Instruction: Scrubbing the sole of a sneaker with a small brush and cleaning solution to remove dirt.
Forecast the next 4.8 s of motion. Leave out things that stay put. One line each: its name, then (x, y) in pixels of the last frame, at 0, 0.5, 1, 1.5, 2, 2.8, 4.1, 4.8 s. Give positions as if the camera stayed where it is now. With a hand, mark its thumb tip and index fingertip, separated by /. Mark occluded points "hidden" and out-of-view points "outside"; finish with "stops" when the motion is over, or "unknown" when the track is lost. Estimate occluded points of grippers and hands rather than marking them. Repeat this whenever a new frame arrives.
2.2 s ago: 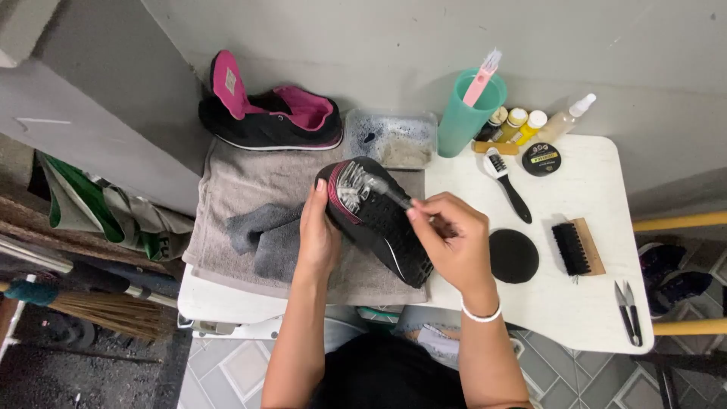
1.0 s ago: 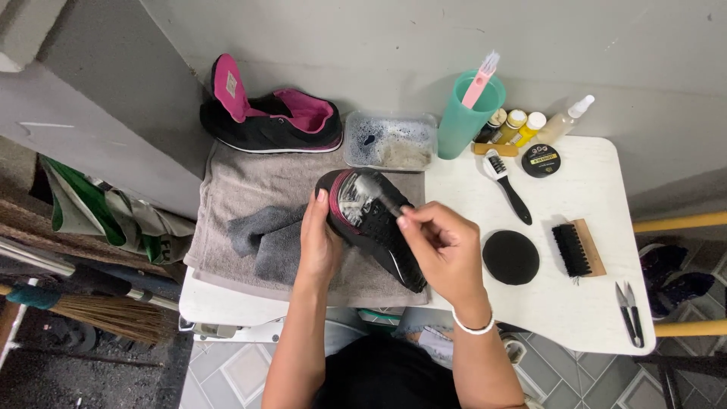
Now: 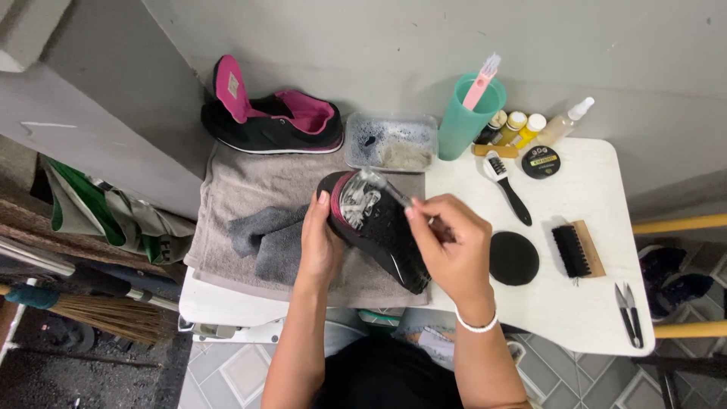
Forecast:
small gray toothbrush: (399, 198) (386, 217) (391, 205) (394, 216) (395, 222) (386, 216) (403, 196) (389, 211)
right hand: (415, 205)/(410, 216) (398, 223)/(395, 228) (405, 213)/(403, 222) (409, 225)/(404, 228) (409, 231)/(406, 234) (400, 224)/(398, 229) (414, 204)/(414, 213) (401, 222)/(400, 223)

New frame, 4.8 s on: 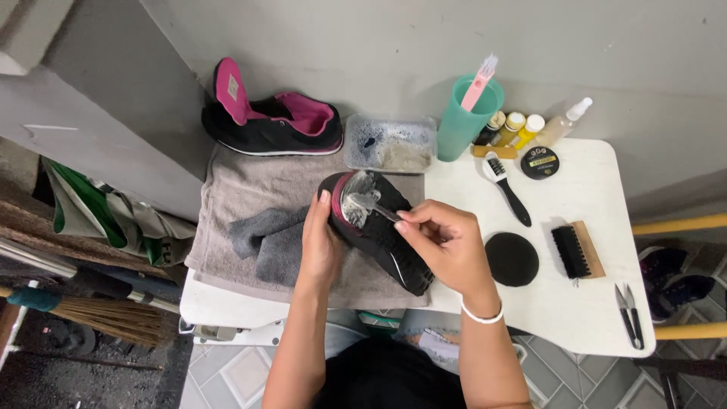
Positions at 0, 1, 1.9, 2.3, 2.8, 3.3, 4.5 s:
small gray toothbrush: (387, 212) (392, 215) (397, 231) (401, 220) (405, 204) (396, 221) (393, 218)
right hand: (399, 223)/(398, 224) (404, 221)/(403, 231) (403, 240)/(403, 241) (412, 230)/(410, 233) (417, 213)/(415, 220) (407, 230)/(406, 235) (403, 225)/(402, 231)

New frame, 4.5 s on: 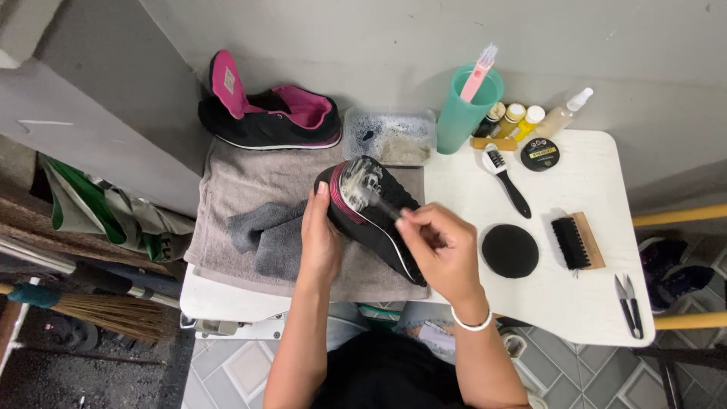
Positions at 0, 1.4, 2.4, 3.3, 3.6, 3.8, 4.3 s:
small gray toothbrush: (392, 211) (396, 204) (385, 212) (399, 188) (393, 197) stops
right hand: (402, 219)/(401, 225) (407, 212)/(406, 218) (395, 218)/(395, 221) (410, 195)/(408, 199) (402, 206)/(402, 209) (404, 204)/(405, 213) (405, 203)/(406, 216)

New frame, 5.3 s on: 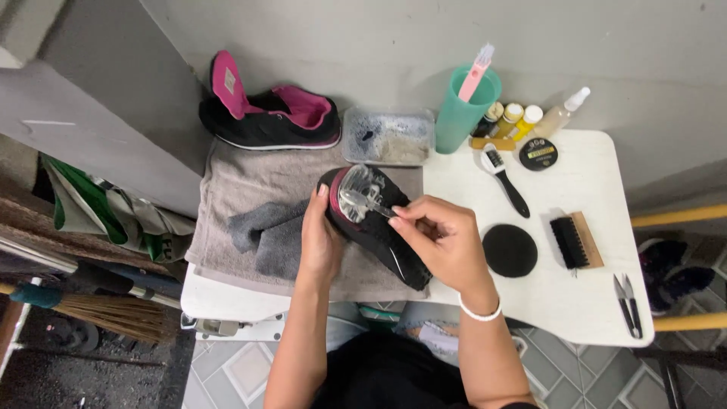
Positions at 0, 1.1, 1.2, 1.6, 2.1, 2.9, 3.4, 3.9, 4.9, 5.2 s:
small gray toothbrush: (383, 210) (393, 214) (404, 202) (395, 217) (406, 201) (402, 191) (385, 208) (391, 201) (382, 212) (391, 201)
right hand: (394, 216)/(392, 220) (402, 223)/(404, 229) (416, 212)/(414, 217) (406, 231)/(407, 232) (418, 211)/(417, 213) (415, 201)/(413, 205) (393, 214)/(396, 219) (401, 202)/(401, 216) (389, 220)/(395, 224) (399, 208)/(397, 213)

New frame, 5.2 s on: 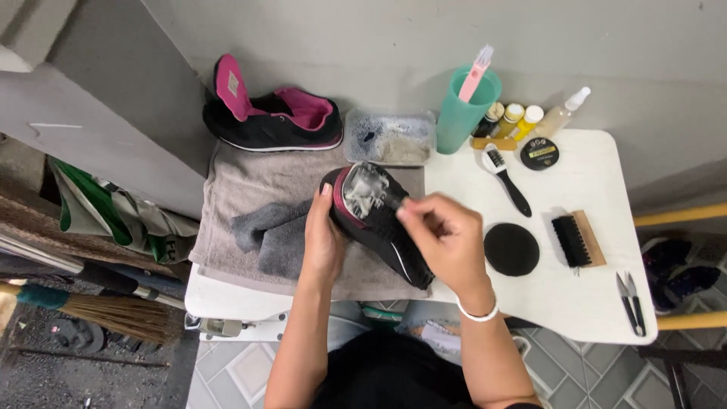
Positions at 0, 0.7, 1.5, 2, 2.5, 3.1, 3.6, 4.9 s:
small gray toothbrush: (392, 201) (390, 196) (395, 187) (386, 210) (391, 200) (397, 195) (391, 206) (392, 203)
right hand: (400, 207)/(398, 213) (400, 201)/(402, 212) (409, 197)/(409, 201) (393, 216)/(398, 226) (401, 203)/(401, 213) (409, 204)/(410, 210) (402, 211)/(405, 220) (404, 209)/(405, 217)

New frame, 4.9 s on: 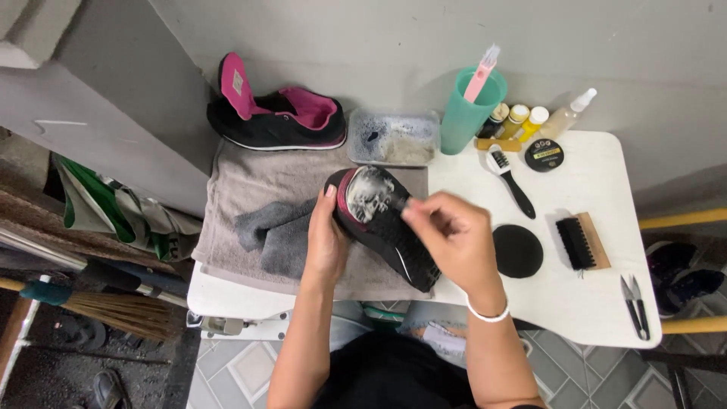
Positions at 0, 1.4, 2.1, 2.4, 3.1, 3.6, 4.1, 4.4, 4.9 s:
black and pink sneaker with soapy sole: (381, 227) (378, 225) (379, 223) (387, 223) (392, 238) (390, 237) (388, 233) (389, 233) (397, 217)
small gray toothbrush: (395, 202) (400, 201) (393, 218) (417, 202) (417, 237) (470, 207) (448, 176) (458, 188) (466, 178)
left hand: (333, 187)/(351, 176) (331, 184)/(341, 175) (332, 186)/(343, 173) (336, 192)/(335, 181) (351, 211)/(341, 188) (335, 213)/(353, 201) (329, 208)/(355, 200) (329, 207)/(356, 199) (350, 186)/(368, 195)
right hand: (407, 208)/(409, 216) (410, 215)/(410, 218) (407, 237)/(407, 242) (429, 222)/(429, 224) (429, 258)/(429, 262) (475, 229)/(474, 226) (456, 192)/(454, 185) (466, 205)/(463, 198) (473, 191)/(472, 185)

